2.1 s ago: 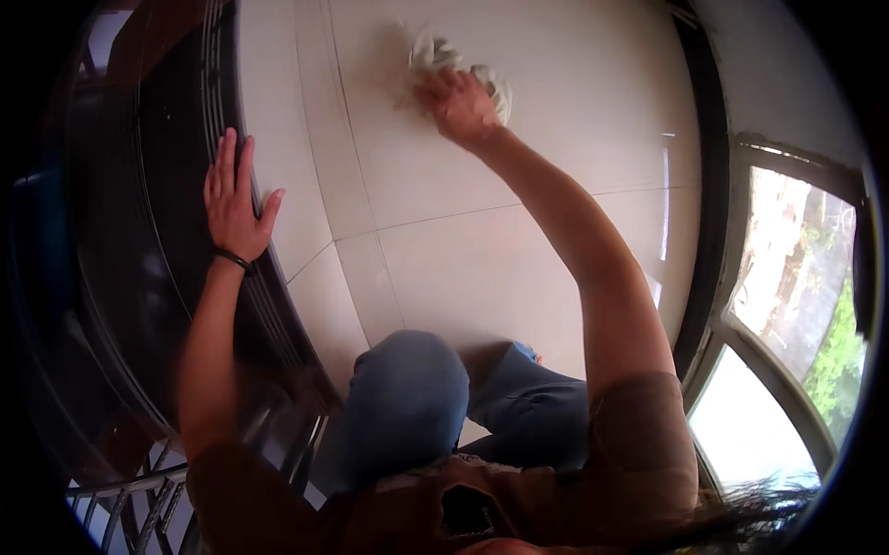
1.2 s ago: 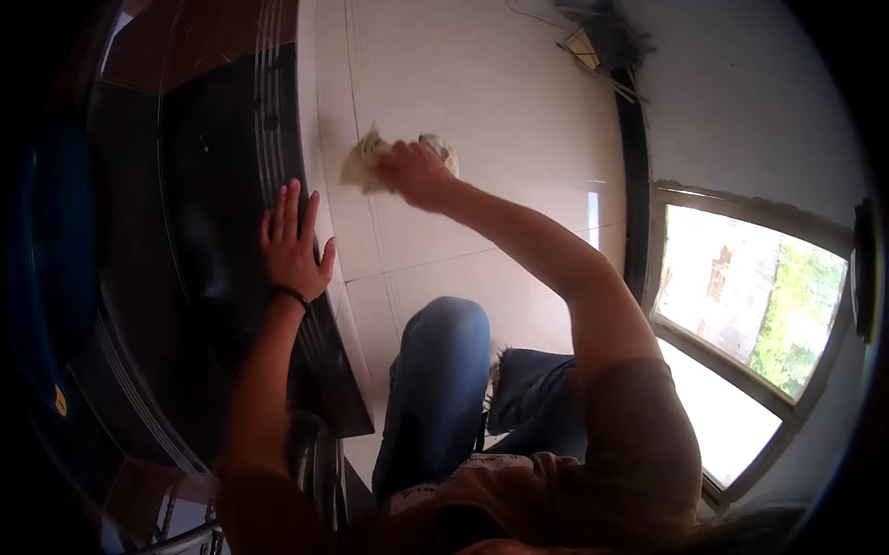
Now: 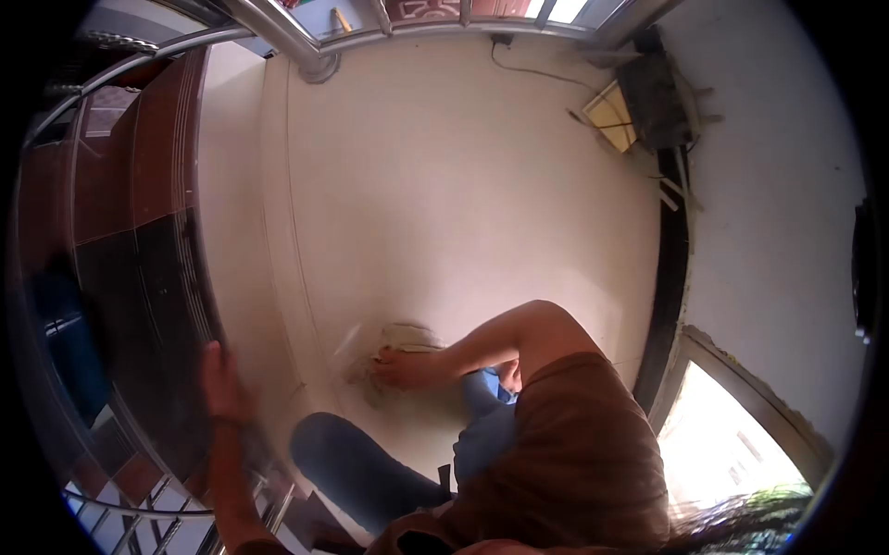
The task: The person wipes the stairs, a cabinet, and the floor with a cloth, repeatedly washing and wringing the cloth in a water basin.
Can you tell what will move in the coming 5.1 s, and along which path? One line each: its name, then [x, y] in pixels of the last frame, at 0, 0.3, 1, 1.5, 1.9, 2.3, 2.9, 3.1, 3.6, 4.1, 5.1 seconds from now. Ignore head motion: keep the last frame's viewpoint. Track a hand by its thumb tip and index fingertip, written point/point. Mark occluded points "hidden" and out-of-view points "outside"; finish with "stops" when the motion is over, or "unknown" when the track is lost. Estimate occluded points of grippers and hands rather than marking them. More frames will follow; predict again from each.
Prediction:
pale green cleaning cloth: [399, 355] [361, 201] [410, 194] [347, 206] [295, 140] [404, 103] [464, 84] [458, 126] [599, 250] [424, 77] [485, 108]
black power adapter with cord: [501, 39] [501, 39] [501, 39] [501, 39] [501, 39] [501, 39] [501, 39] [501, 39] [501, 39] outside hidden
left hand: [253, 383]/[229, 350] [255, 387]/[232, 348] [263, 403]/[230, 349] [209, 248]/[180, 230] [255, 245]/[235, 219] [329, 210]/[313, 169] [344, 239]/[331, 199] [349, 239]/[338, 199] [347, 260]/[338, 224] [353, 268]/[345, 235] [363, 275]/[358, 243]
right hand: [394, 375]/[384, 372] [345, 209]/[338, 199] [431, 227]/[396, 203] [345, 229]/[322, 219] [288, 147]/[281, 136] [402, 96]/[391, 79] [455, 93]/[436, 70] [474, 138]/[447, 117] [573, 249]/[599, 222] [413, 68]/[416, 40] [485, 107]/[504, 75]

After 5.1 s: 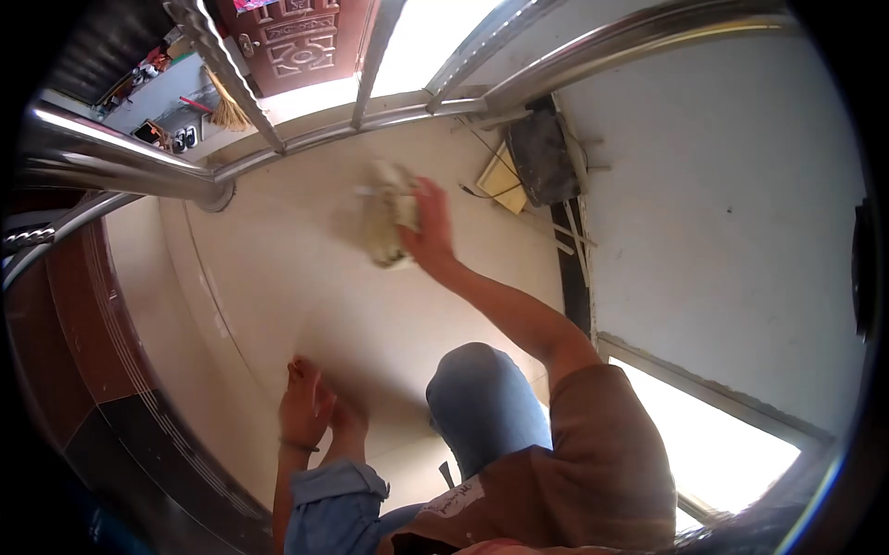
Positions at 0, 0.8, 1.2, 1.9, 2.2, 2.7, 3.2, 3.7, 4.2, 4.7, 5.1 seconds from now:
pale green cleaning cloth: [390, 215] [349, 212] [325, 200] [391, 202] [361, 177] [327, 197] [365, 206] [286, 200] [299, 250] [368, 205] [239, 263]
left hand: [333, 398]/[317, 372] [330, 406]/[311, 371] [325, 406]/[307, 377] [323, 412]/[305, 387] [322, 413]/[304, 387] [333, 408]/[317, 381] [329, 409]/[312, 386] [325, 421]/[304, 397] [325, 408]/[296, 373] [324, 417]/[298, 385] [318, 418]/[295, 396]
right hand: [393, 223]/[407, 187] [351, 248]/[324, 224] [305, 224]/[288, 203] [385, 211]/[409, 169] [328, 172]/[361, 131] [316, 199]/[295, 182] [370, 181]/[392, 141] [268, 227]/[271, 182] [307, 263]/[291, 254] [361, 195]/[365, 182] [243, 273]/[224, 264]

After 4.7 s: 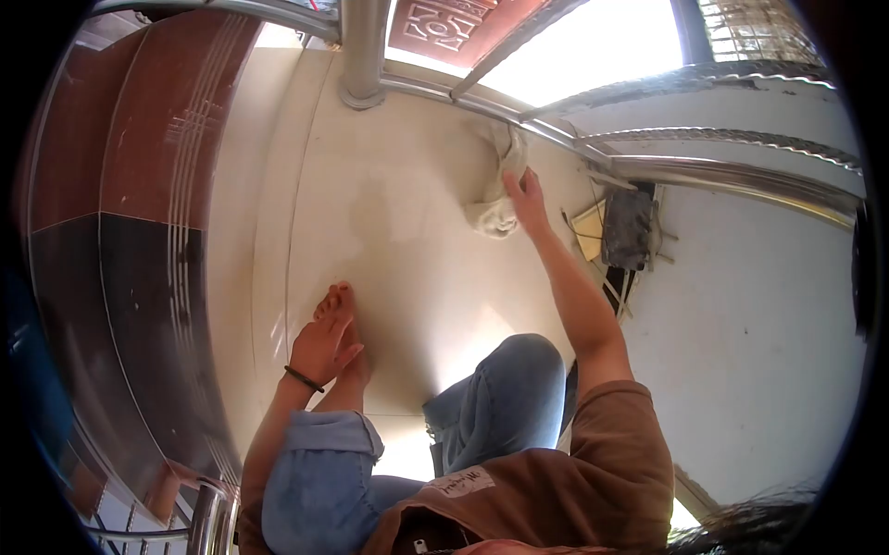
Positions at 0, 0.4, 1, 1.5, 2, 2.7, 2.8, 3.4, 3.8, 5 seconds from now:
pale green cleaning cloth: [499, 187] [358, 164] [374, 230] [515, 301] [571, 311] [522, 277] [518, 273] [364, 128] [262, 167] [291, 497]
left hand: [357, 351]/[349, 308] [352, 349]/[342, 318] [356, 350]/[347, 314] [364, 344]/[356, 314] [378, 331]/[373, 301] [369, 344]/[364, 312] [366, 349]/[361, 317] [361, 364]/[357, 333] [364, 366]/[356, 334] [263, 548]/[195, 477]
right hand: [501, 176]/[504, 168] [356, 176]/[343, 157] [411, 264]/[355, 245] [504, 294]/[493, 277] [588, 295]/[576, 286] [506, 317]/[531, 263] [494, 314]/[516, 259] [333, 155]/[344, 128] [273, 148]/[277, 140] [361, 499]/[293, 413]

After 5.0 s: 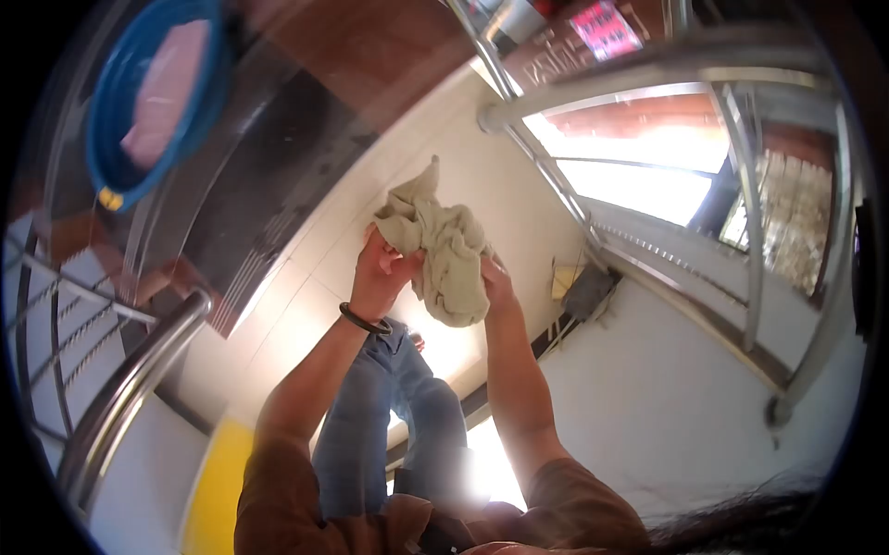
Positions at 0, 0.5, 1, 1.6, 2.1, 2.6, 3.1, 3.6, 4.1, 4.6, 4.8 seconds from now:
pale green cleaning cloth: [436, 247] [131, 175] [138, 85] [161, 99] [132, 102] [109, 111] [149, 104] [111, 107] [85, 76] [98, 68] [79, 81]
left hand: [420, 254]/[407, 219] [90, 231]/[97, 193] [121, 135]/[132, 132] [187, 81]/[173, 97] [139, 112]/[157, 111] [100, 129]/[120, 116] [156, 99]/[138, 120] [118, 112]/[152, 82] [101, 97]/[112, 87] [84, 92]/[107, 64] [78, 110]/[100, 77]
right hand: [467, 255]/[445, 227] [206, 80]/[193, 102] [154, 45]/[167, 45] [182, 65]/[181, 57] [138, 74]/[135, 74] [95, 105]/[101, 83] [175, 76]/[163, 72] [96, 94]/[93, 84] unknown

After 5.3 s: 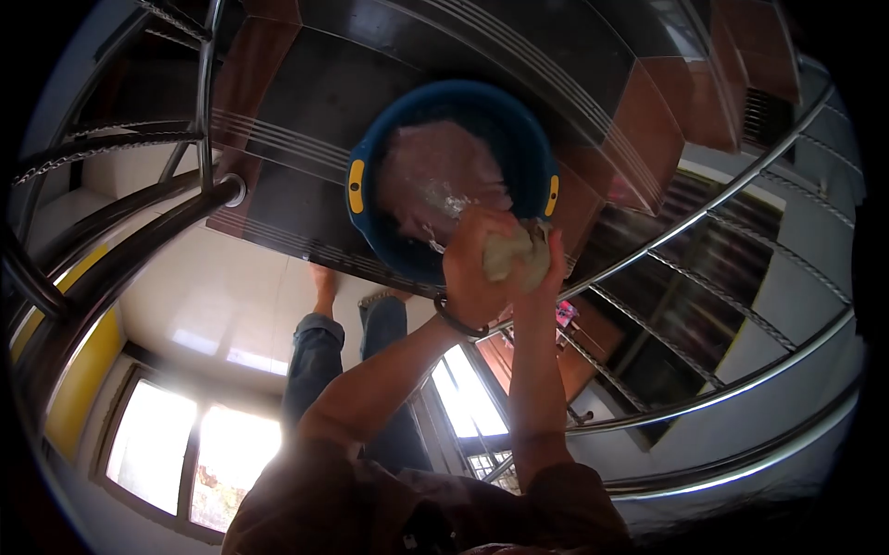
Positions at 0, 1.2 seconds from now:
pale green cleaning cloth: [514, 254] [476, 259]
left hand: [518, 242]/[515, 224] [498, 314]/[519, 307]
right hand: [552, 231]/[527, 221] [454, 252]/[463, 255]

